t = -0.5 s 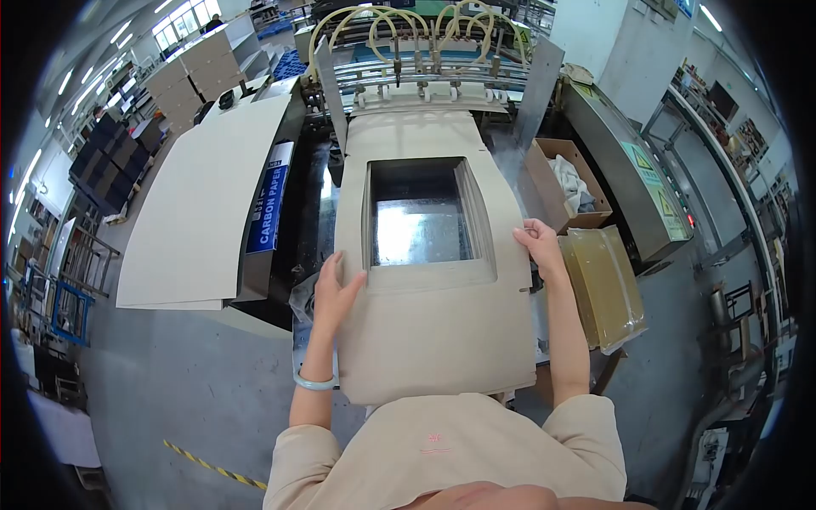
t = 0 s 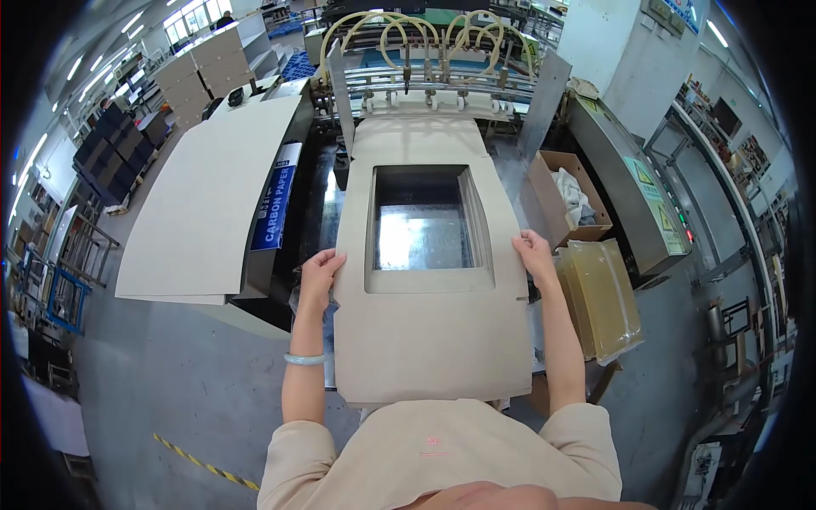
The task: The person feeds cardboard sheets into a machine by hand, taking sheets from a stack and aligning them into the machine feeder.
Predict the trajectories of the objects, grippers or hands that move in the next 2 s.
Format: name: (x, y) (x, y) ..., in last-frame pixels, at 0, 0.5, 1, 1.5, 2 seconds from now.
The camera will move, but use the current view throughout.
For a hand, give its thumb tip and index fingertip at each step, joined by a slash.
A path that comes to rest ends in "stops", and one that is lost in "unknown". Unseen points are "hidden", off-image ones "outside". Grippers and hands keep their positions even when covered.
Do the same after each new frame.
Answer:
brown cardboard sheet with window cutout: (431, 292) (428, 283) (429, 261) (427, 222) (427, 226)
left hand: (341, 256)/(339, 253) (340, 242)/(347, 245) (342, 219)/(348, 220) (333, 181)/(338, 180) (338, 185)/(342, 185)
right hand: (515, 241)/(515, 236) (511, 234)/(515, 222) (510, 210)/(514, 197) (510, 170)/(513, 159) (504, 179)/(507, 171)

